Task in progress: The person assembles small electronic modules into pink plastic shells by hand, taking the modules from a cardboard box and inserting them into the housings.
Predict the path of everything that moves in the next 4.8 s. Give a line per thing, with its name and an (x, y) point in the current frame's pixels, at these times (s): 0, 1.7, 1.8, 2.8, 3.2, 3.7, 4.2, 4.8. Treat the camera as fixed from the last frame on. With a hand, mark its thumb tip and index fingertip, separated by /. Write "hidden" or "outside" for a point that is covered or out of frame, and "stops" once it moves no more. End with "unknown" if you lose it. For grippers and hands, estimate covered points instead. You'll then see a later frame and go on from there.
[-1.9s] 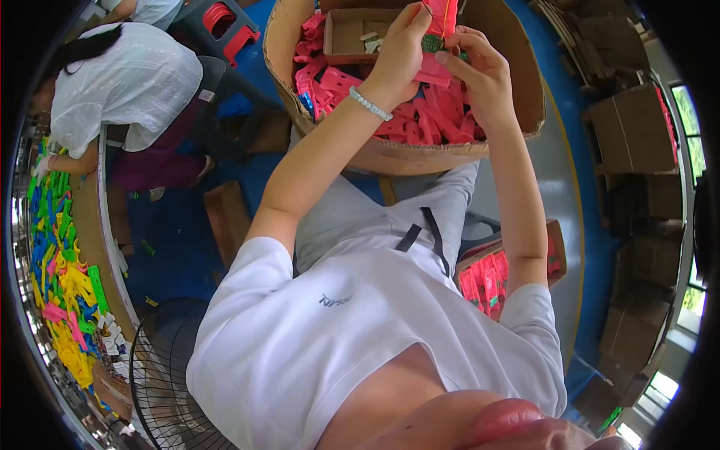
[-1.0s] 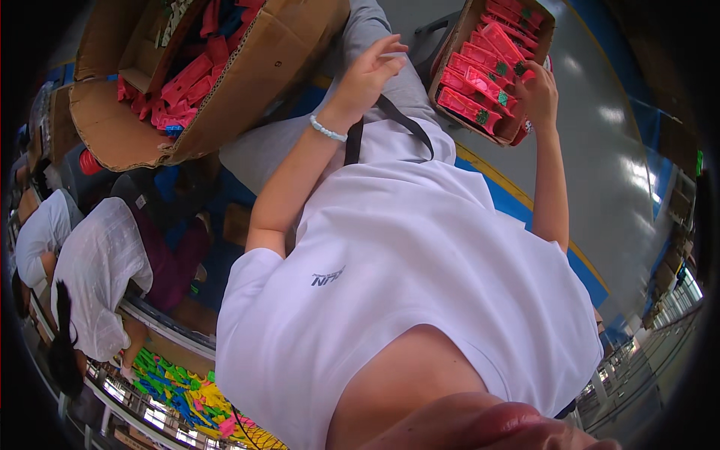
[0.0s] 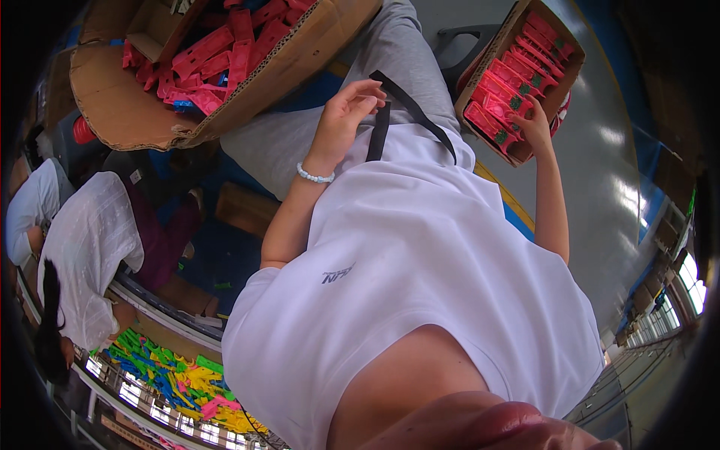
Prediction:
pink plastic shell: hidden hidden hidden (123, 44) (119, 13) (140, 1) outside outside
left hand: (372, 99)/(382, 86) (266, 20)/(268, 9) (268, 16)/(272, 3) (123, 27)/(115, 31) unknown

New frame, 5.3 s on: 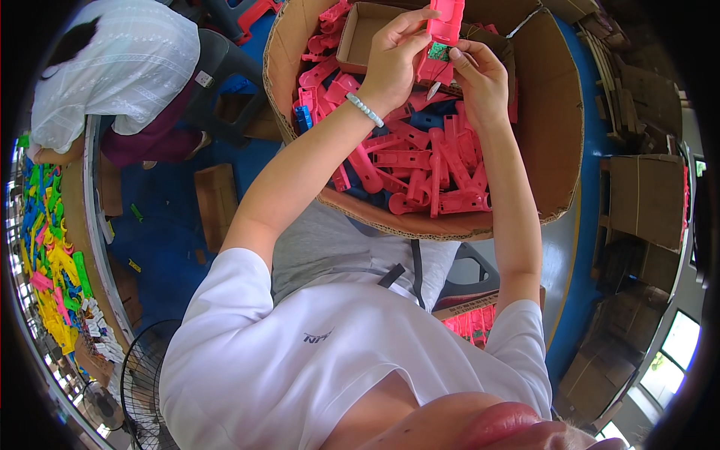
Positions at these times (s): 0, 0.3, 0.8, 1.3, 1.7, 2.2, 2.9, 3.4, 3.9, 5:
pink plastic shell: (441, 38) (442, 39) (443, 37) (445, 38) (444, 38) (443, 34) (411, 18) (452, 65) (451, 66) (500, 67)
green circuit board module with wires: (439, 52) (440, 52) (441, 50) (440, 51) (441, 51) (439, 50) (416, 23) (443, 83) (441, 84) (477, 94)
left hand: (427, 39)/(438, 16) (430, 41)/(441, 13) (431, 42)/(441, 15) (433, 41)/(444, 17) (433, 30)/(441, 8) (433, 28)/(439, 4) (404, 3)/outside (448, 49)/(461, 57) (455, 54)/(463, 63) (483, 68)/(474, 50)
right hand: (452, 50)/(454, 45) (451, 50)/(453, 46) (453, 47)/(457, 46) (452, 48)/(460, 50) (454, 48)/(459, 48) (455, 51)/(451, 43) (433, 84)/(427, 77) (502, 46)/(506, 36) (485, 44)/(485, 30) (500, 62)/(505, 43)

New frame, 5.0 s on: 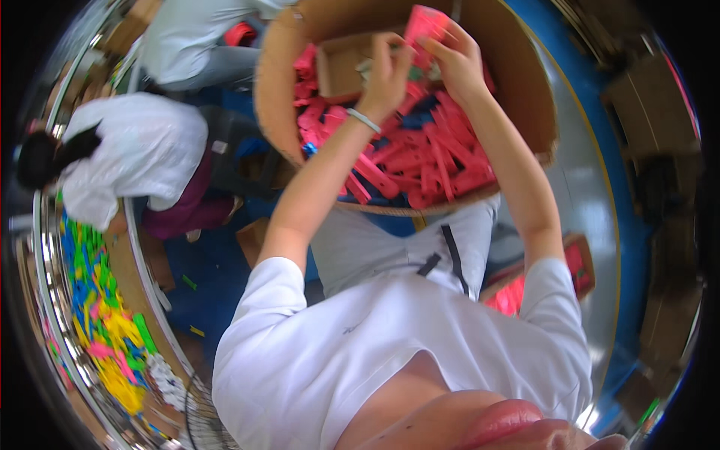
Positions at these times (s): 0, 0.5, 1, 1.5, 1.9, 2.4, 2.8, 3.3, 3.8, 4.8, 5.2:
pink plastic shell: (423, 43) (598, 251) (542, 279) (557, 266) hidden hidden hidden hidden hidden hidden hidden
pink plastic shell: hidden hidden hidden hidden hidden hidden (425, 103) (362, 67) (361, 66) (373, 37) (375, 36)
green circuit board module with wires: hidden hidden hidden hidden hidden hidden (414, 16) (396, 21) (388, 32) (378, 50) (377, 52)
left hand: (408, 51)/(397, 41) (500, 131)/(508, 98) (414, 100)/(422, 92) (447, 126)/(453, 123) (441, 125)/(450, 118) (448, 140)/(460, 132) (433, 96)/(432, 75) (372, 26)/(370, 15) (350, 25)/(347, 15) (363, 39)/(365, 25) (363, 41)/(360, 24)
right hand: (421, 39)/(416, 22) (607, 250)/(613, 239) (534, 291)/(536, 279) (562, 274)/(565, 266) (553, 81)/(550, 71) (413, 54)/(419, 48) (424, 17)/(422, 12) (409, 15)/(404, 10) (401, 29)/(397, 26) (388, 43)/(386, 41) (389, 41)/(393, 33)

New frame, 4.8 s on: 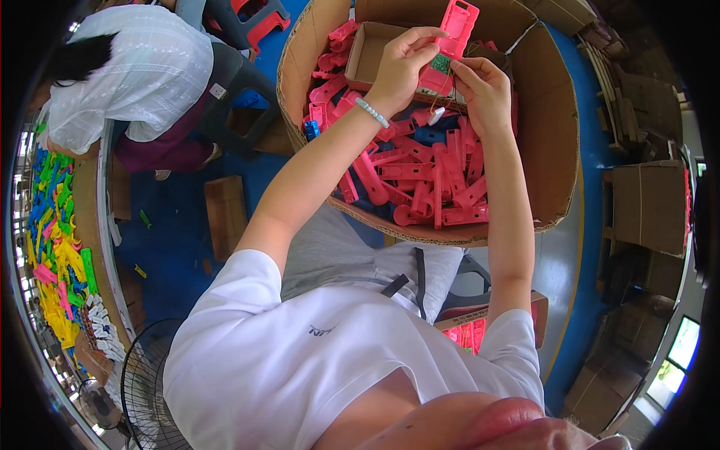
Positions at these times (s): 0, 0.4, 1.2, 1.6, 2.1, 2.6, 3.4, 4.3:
pink plastic shell: (447, 49) (448, 50) (410, 21) (432, 38) (451, 77) (453, 77) (459, 77) (517, 96)
green circuit board module with wires: (442, 64) (442, 65) (420, 41) (436, 58) (440, 93) (441, 93) (447, 93) hidden
left hand: (435, 46)/(444, 34) (435, 49)/(440, 31) (407, 21)/(407, 0) (433, 45)/(433, 20) (448, 67)/(459, 56) (452, 66)/(463, 60) (456, 63)/(469, 62) (490, 103)/(488, 64)
right hand: (456, 62)/(455, 60) (459, 62)/(465, 55) (434, 82)/(423, 81) (487, 70)/(494, 58) (497, 58)/(500, 49) (493, 56)/(493, 48) (478, 56)/(471, 47) (511, 99)/(518, 86)

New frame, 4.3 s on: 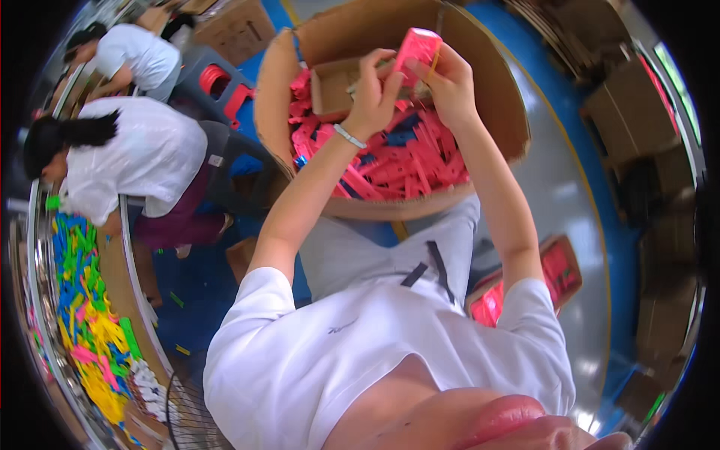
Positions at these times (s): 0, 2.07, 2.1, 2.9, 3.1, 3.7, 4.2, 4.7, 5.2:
pink plastic shell: hidden (393, 142) (386, 143) (330, 100) (333, 65) (334, 53) (346, 59) (355, 57) (354, 61)
green circuit board module with wires: hidden hidden hidden (429, 34) (406, 35) (373, 51) (353, 70) stops
left hand: (398, 76)/(384, 51) (373, 143)/(384, 135) (370, 145)/(378, 137) (347, 114)/(346, 108) (359, 82)/(355, 71) (355, 62)/(350, 52) (335, 59)/(341, 51) (346, 63)/(351, 50) (345, 63)/(347, 49)
right hand: (408, 64)/(410, 54) (479, 75)/(476, 70) (464, 68)/(460, 64) (439, 33)/(437, 28) (417, 33)/(412, 25) (385, 48)/(381, 43) (364, 65)/(361, 64) (368, 62)/(367, 59) (366, 60)/(365, 51)

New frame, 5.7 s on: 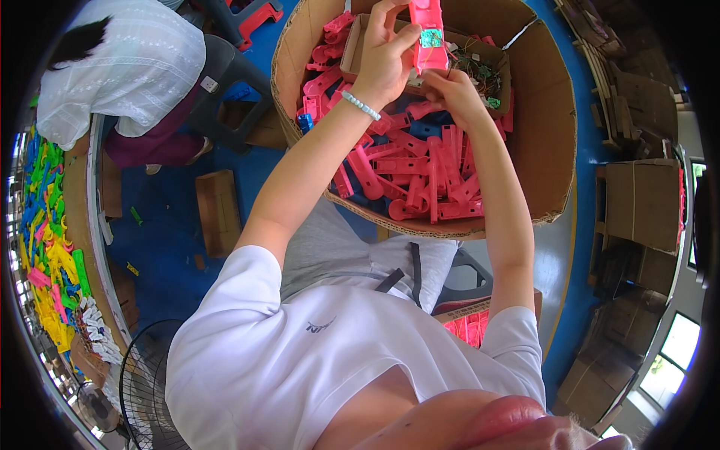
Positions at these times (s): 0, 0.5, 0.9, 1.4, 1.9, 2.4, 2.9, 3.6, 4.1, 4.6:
pink plastic shell: (429, 32) (417, 28) (438, 67) (447, 83) (466, 84) (521, 169) (503, 324) (470, 330) (485, 326) hidden
green circuit board module with wires: (431, 38) (421, 42) (433, 83) (439, 95) (453, 101) (472, 198) (475, 331) hidden hidden hidden
left hand: (417, 23)/outside (417, 27)/(420, 6) (438, 52)/(446, 53) (451, 65)/(462, 72) (462, 63)/(477, 81) (490, 170)/(486, 145) (481, 318)/(498, 297) (443, 200)/(454, 194) (435, 162)/(449, 168) (411, 143)/(434, 146)
right hand: (421, 72)/(417, 75) (437, 76)/(435, 72) (492, 50)/(492, 40) (480, 48)/(484, 38) (483, 57)/(482, 42) (527, 177)/(531, 151) (503, 325)/(515, 320) (477, 329)/(481, 325) (485, 337)/(491, 332) (560, 153)/(560, 143)

